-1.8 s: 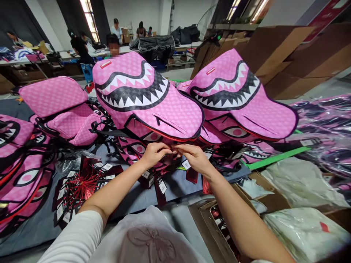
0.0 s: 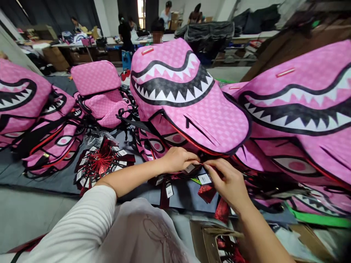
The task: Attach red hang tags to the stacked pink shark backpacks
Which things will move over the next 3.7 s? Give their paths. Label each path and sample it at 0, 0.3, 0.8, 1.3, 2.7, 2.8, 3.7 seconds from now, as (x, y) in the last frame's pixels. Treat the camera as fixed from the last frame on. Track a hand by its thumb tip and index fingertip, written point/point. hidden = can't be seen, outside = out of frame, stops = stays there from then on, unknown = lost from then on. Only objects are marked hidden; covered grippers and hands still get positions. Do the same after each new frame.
red hang tag with white label: (190, 167) (190, 166) (194, 166) (192, 163) (201, 177) (202, 172) (199, 169)
left hand: (196, 163)/(197, 162) (195, 162)/(196, 162) (195, 165)/(193, 162) (195, 164)/(194, 163) (199, 168)/(199, 166) stops
right hand: (203, 165)/(201, 166) (201, 164)/(200, 165) (198, 166)/(198, 166) (199, 162)/(200, 163) (214, 167)/(210, 166) (214, 168)/(210, 166) (207, 167)/(208, 163)

